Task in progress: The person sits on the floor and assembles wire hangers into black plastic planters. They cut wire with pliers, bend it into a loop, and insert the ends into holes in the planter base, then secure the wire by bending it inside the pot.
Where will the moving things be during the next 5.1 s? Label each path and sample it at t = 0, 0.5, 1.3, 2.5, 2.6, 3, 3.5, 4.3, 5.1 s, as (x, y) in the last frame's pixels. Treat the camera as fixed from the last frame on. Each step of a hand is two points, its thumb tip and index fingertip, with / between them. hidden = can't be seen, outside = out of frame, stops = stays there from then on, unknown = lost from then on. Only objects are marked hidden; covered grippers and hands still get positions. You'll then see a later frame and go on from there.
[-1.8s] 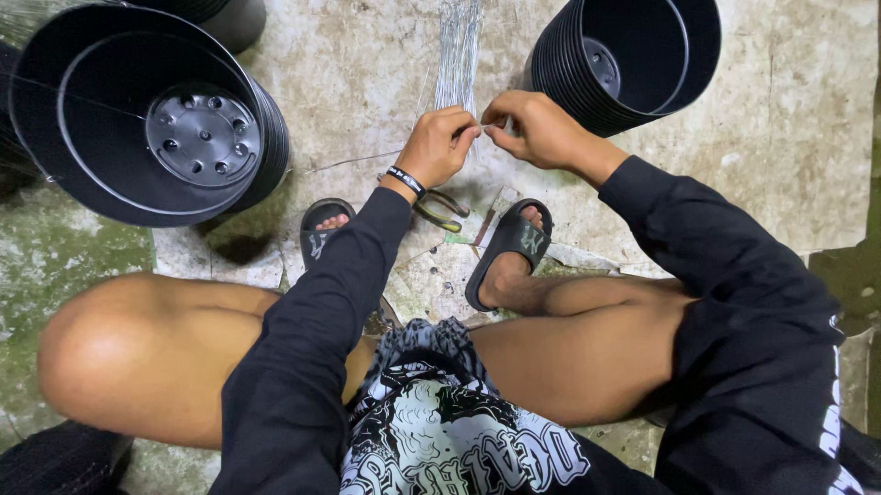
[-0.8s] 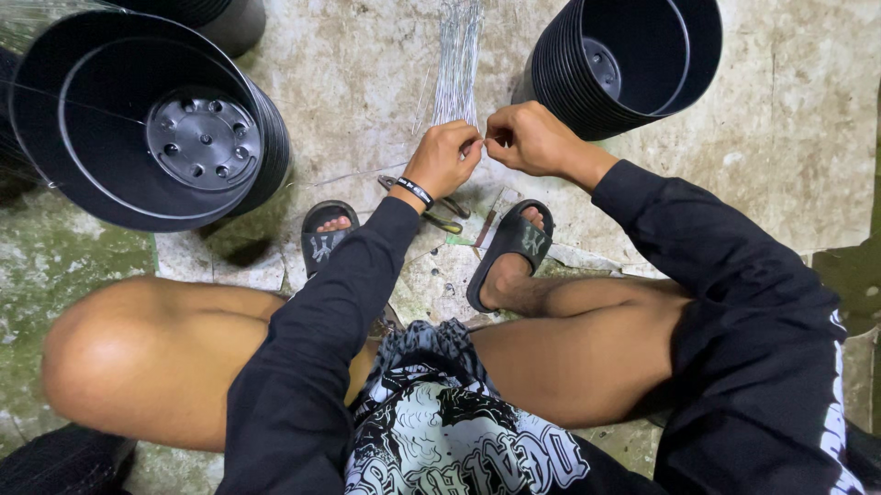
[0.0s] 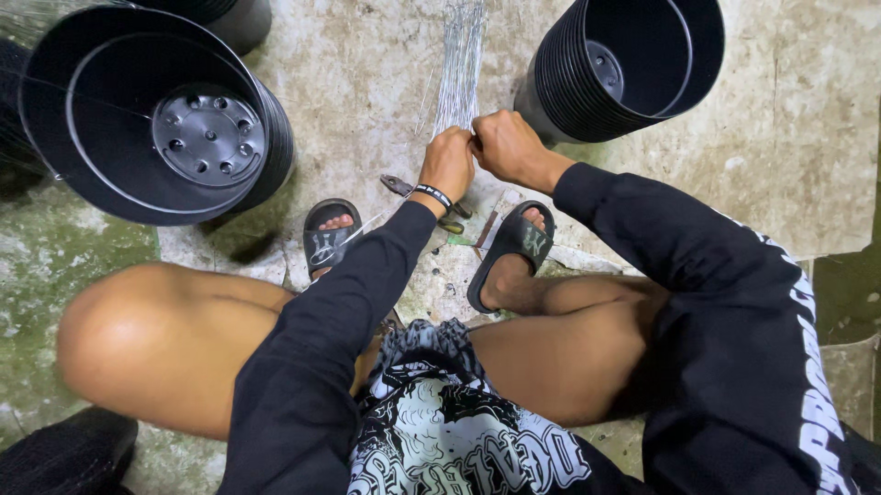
thin metal wire hanger: (472, 138) (465, 170) (431, 128) (441, 101) (443, 104) (441, 103) (446, 106) (431, 86) (339, 39)
left hand: (469, 141)/(472, 143) (437, 153)/(436, 156) (408, 125)/(404, 129) (439, 102)/(440, 91) (439, 106)/(437, 94) (423, 105)/(424, 94) (423, 109)/(423, 97) (420, 48)/(416, 52) outside
right hand: (475, 144)/(484, 141) (514, 186)/(528, 185) (449, 156)/(437, 138) (446, 108)/(453, 94) (446, 113)/(451, 100) (453, 120)/(451, 109) (462, 121)/(463, 117) (444, 106)/(445, 105) (499, 147)/(494, 129)

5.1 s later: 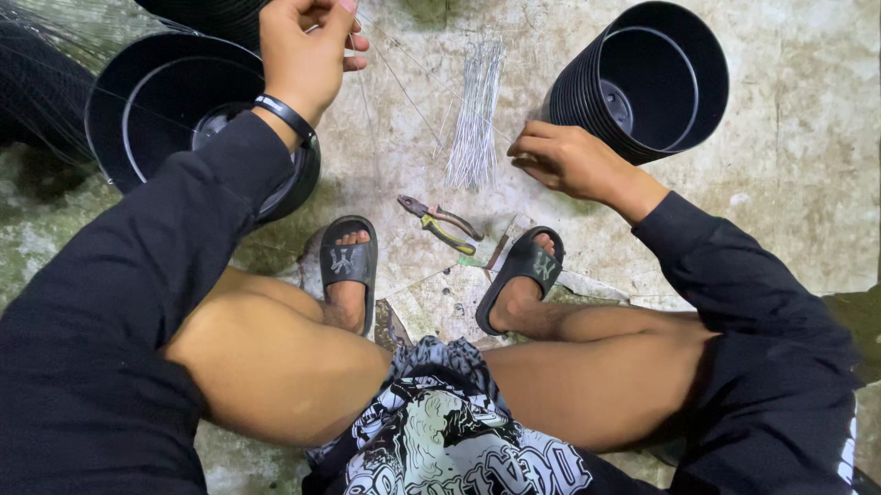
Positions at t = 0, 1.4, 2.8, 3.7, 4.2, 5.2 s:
thin metal wire hanger: (379, 69) (494, 102) (501, 101) (496, 123) (497, 119) (534, 98)
left hand: (350, 0)/(351, 11) (489, 81)/(484, 77) (487, 107)/(481, 83) (485, 115)/(486, 103) (484, 117)/(485, 108) (451, 95)/(446, 103)
right hand: (519, 171)/(515, 155) (494, 91)/(504, 73) (508, 73)/(506, 75) (502, 106)/(505, 94) (505, 109)/(507, 96) (552, 76)/(549, 86)

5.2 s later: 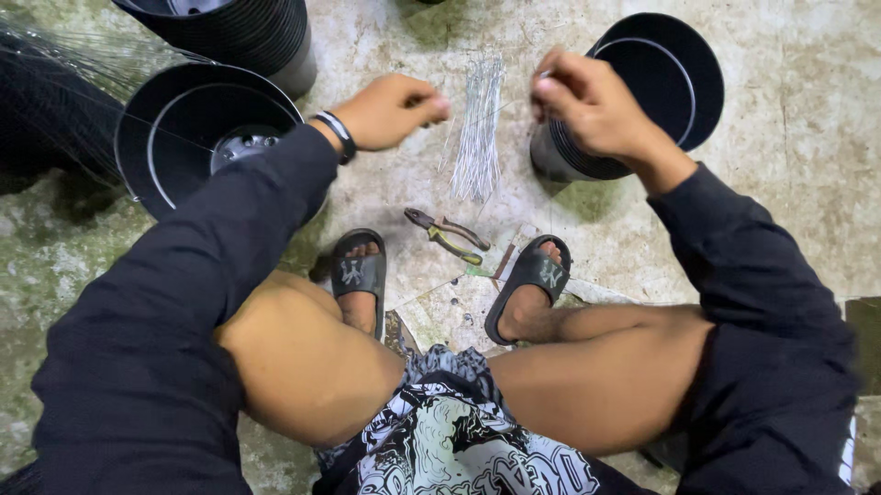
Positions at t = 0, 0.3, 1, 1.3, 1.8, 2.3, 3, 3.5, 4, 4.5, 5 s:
thin metal wire hanger: (523, 107) (601, 88) (627, 90) (627, 89) (656, 32) (602, 29) (741, 44) (808, 34) (811, 14) (687, 43) (471, 94)
black plastic planter pot: (650, 87) (650, 87) (650, 87) (650, 87) (650, 87) (650, 87) (650, 87) (647, 90) (645, 79) (584, 108) (501, 231)
left hand: (446, 108)/(443, 116) (387, 98)/(399, 138) (417, 141)/(390, 153) (420, 123)/(398, 114) (418, 95)/(407, 97) (391, 51)/(382, 66) (486, 6)/(515, 10) (616, 136)/(617, 139) (608, 136)/(612, 135) (533, 208)/(561, 205) (482, 387)/(517, 361)
right hand: (539, 86)/(537, 96) (633, 48)/(625, 61) (650, 50)/(645, 67) (649, 41)/(643, 60) (679, 16)/(664, 13) (587, 126)/(574, 124) (729, 45)/(720, 48) (777, 45)/(763, 49) (783, 18)/(771, 24) outside (702, 248)/(679, 255)

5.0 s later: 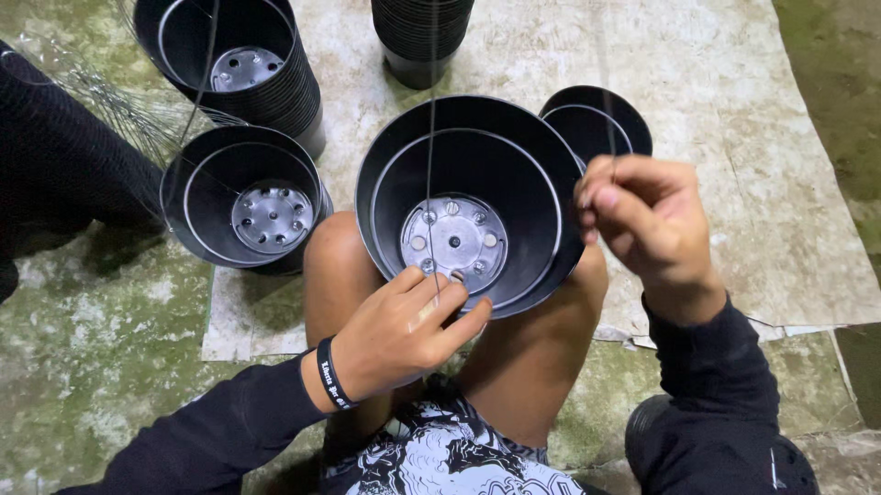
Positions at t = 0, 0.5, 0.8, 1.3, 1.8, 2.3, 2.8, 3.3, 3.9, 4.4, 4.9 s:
thin metal wire hanger: (434, 96) (493, 96) (490, 89) (495, 79) (421, 67) (501, 67) (464, 61) (444, 58) (447, 57) (430, 59) (482, 61)
black plastic planter pot: (468, 209) (467, 199) (467, 199) (467, 199) (467, 199) (467, 199) (475, 202) (461, 199) (456, 200) (455, 200) (445, 194)
left hand: (458, 328)/(484, 300) (261, 162)/(234, 119) (255, 119)/(276, 105) (317, 134)/(322, 125) (306, 81)/(305, 76) (330, 85)/(329, 76) (368, 104)/(367, 96) (377, 107)/(375, 101) (370, 107)/(368, 101) (377, 104)/(375, 102) (350, 121)/(345, 119)
right hand: (606, 191)/(594, 202) (631, 190)/(619, 202) (624, 182)/(616, 184) (609, 181)/(605, 180) (585, 213)/(581, 212) (608, 176)/(601, 177) (593, 195)/(589, 192) (589, 193)/(587, 193) (586, 190)/(581, 189) (580, 178)/(576, 181) (565, 153)/(550, 148)

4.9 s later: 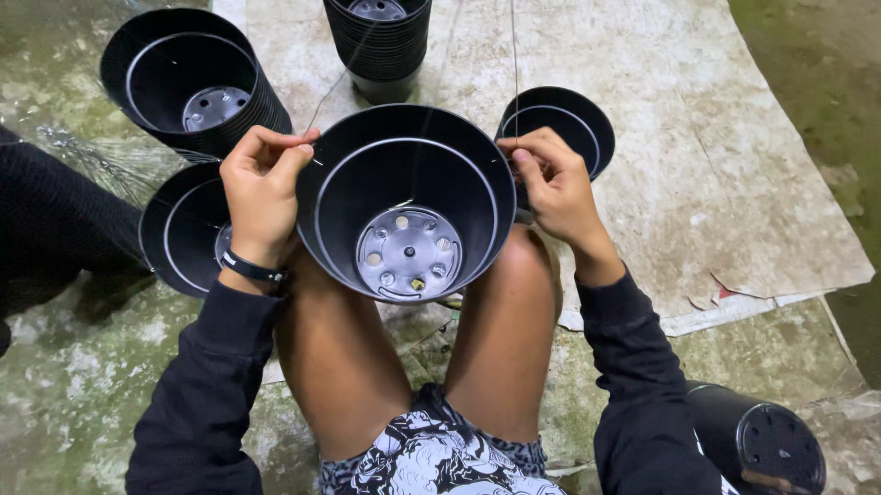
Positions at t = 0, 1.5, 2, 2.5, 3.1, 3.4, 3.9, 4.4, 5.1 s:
thin metal wire hanger: (424, 76) (438, 94) (436, 104) (407, 77) (372, 63) (349, 68) (400, 103) stops
black plastic planter pot: (406, 205) (410, 210) (410, 212) (412, 205) (413, 201) (403, 224) (427, 240) stops
left hand: (307, 146)/(302, 145) (321, 172)/(316, 177) (322, 172)/(319, 176) (319, 170)/(315, 172) (302, 146)/(307, 135) (330, 164)/(329, 157) (383, 200)/(376, 194) (377, 199)/(373, 196) (374, 201)/(370, 197)
right hand: (515, 153)/(501, 150) (461, 169)/(478, 139) (462, 155)/(474, 137) (466, 141)/(487, 123) (351, 250)/(355, 233) (437, 227)/(438, 201) (482, 237)/(486, 217) (477, 237)/(481, 217) (474, 236)/(478, 217)

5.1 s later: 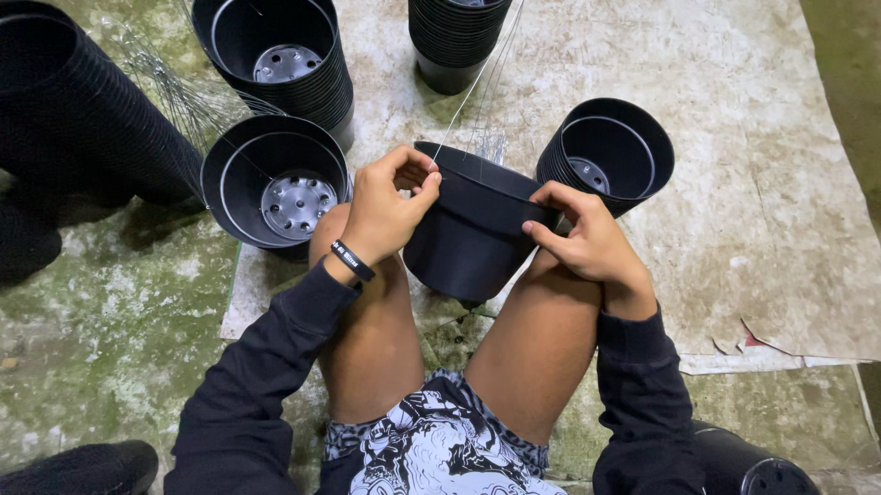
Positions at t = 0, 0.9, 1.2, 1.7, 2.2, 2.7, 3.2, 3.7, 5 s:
thin metal wire hanger: (476, 85) (479, 83) (479, 84) (491, 86) (469, 93) (451, 106) (436, 94) (459, 112) (444, 107)
black plastic planter pot: (472, 223) (475, 218) (474, 218) (480, 221) (473, 224) (464, 224) (450, 203) (467, 220) (457, 222)
left hand: (437, 176)/(433, 171) (437, 169)/(433, 163) (437, 170)/(433, 164) (444, 174)/(440, 166) (438, 207)/(438, 188) (442, 214)/(440, 207) (453, 206)/(439, 197) (477, 231)/(462, 209) (455, 235)/(438, 231)
right hand: (526, 228)/(532, 210) (525, 227)/(531, 209) (524, 226)/(530, 209) (524, 229)/(529, 211) (527, 237)/(530, 219) (532, 232)/(535, 217) (467, 232)/(470, 205) (486, 254)/(489, 226) (472, 255)/(473, 233)

